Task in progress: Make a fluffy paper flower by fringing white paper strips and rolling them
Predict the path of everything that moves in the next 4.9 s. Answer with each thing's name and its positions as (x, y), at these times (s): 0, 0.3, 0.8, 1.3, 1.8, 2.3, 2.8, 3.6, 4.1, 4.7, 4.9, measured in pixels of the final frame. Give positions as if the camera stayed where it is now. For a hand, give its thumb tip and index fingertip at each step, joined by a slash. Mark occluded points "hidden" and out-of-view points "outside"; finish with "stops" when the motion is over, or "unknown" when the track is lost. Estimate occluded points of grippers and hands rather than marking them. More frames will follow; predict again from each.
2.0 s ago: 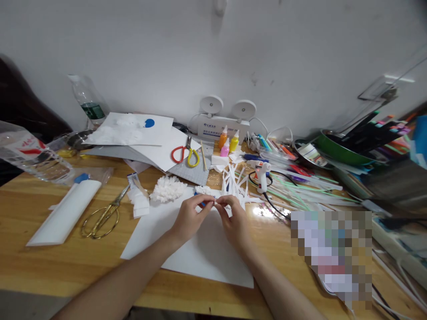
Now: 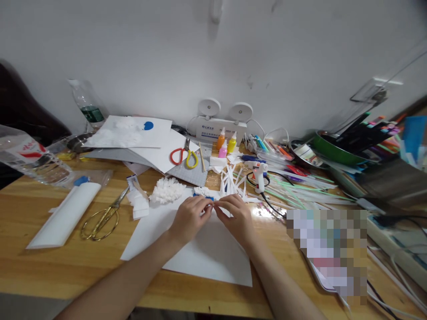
small rolled white paper strip: (213, 204) (215, 204) (212, 200) (211, 200) (206, 194) stops
white hot glue gun: (260, 172) (260, 172) (260, 172) (258, 172) (280, 168) (253, 191) (247, 203) stops
left hand: (210, 206)/(215, 206) (214, 207)/(217, 203) (212, 201)/(212, 200) (212, 201)/(212, 201) (207, 197)/(208, 195) (204, 192)/(203, 189) (205, 195)/(206, 193) stops
right hand: (216, 207)/(212, 205) (219, 205)/(219, 206) (237, 192)/(234, 198) (251, 178)/(257, 179) (266, 176)/(262, 178) (241, 201)/(238, 204) (236, 211)/(233, 212) (236, 213)/(237, 214) stops

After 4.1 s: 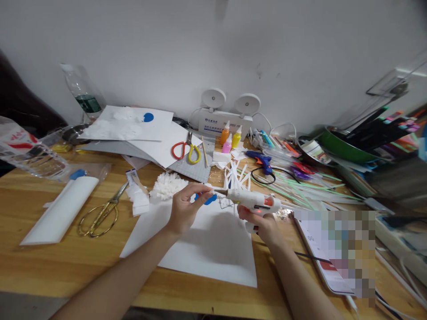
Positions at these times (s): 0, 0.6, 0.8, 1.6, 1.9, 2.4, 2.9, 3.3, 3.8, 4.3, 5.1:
small rolled white paper strip: (211, 189) (210, 188) (211, 188) (212, 190) (211, 189) (210, 189) (208, 186) (202, 181) (198, 180) (208, 191) (213, 190)
white hot glue gun: (253, 202) (252, 201) (252, 202) (254, 201) (254, 201) (252, 199) (259, 178) (263, 167) (265, 171) stops
left hand: (210, 194)/(212, 191) (209, 193)/(210, 189) (209, 192)/(210, 189) (210, 194)/(211, 191) (209, 193)/(211, 190) (209, 193)/(210, 190) (205, 189)/(206, 187) (200, 184)/(202, 181) (196, 181)/(196, 180) (207, 192)/(207, 193) (214, 194)/(209, 198)

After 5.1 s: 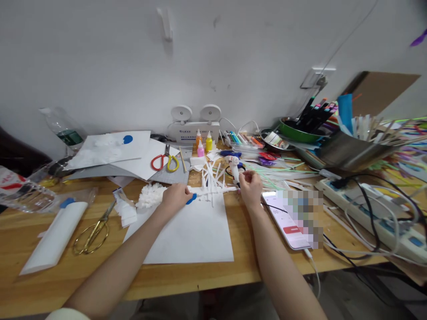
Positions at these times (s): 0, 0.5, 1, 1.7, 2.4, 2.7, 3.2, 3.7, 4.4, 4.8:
left hand: (192, 195)/(189, 199) (194, 194)/(189, 197) (190, 190)/(189, 192) (190, 193)/(191, 195) (193, 191)/(191, 192) (195, 192)/(191, 192) (194, 192)/(191, 191) (194, 191)/(191, 191) (187, 189)/(189, 193) (191, 212)/(196, 212)
right hand: (243, 175)/(243, 175) (243, 175)/(242, 174) (242, 175)/(241, 175) (241, 176)/(240, 176) (241, 176)/(240, 176) (242, 176)/(240, 176) (242, 176)/(240, 176) (241, 176)/(240, 176) (219, 190)/(219, 191) (225, 191)/(226, 196)

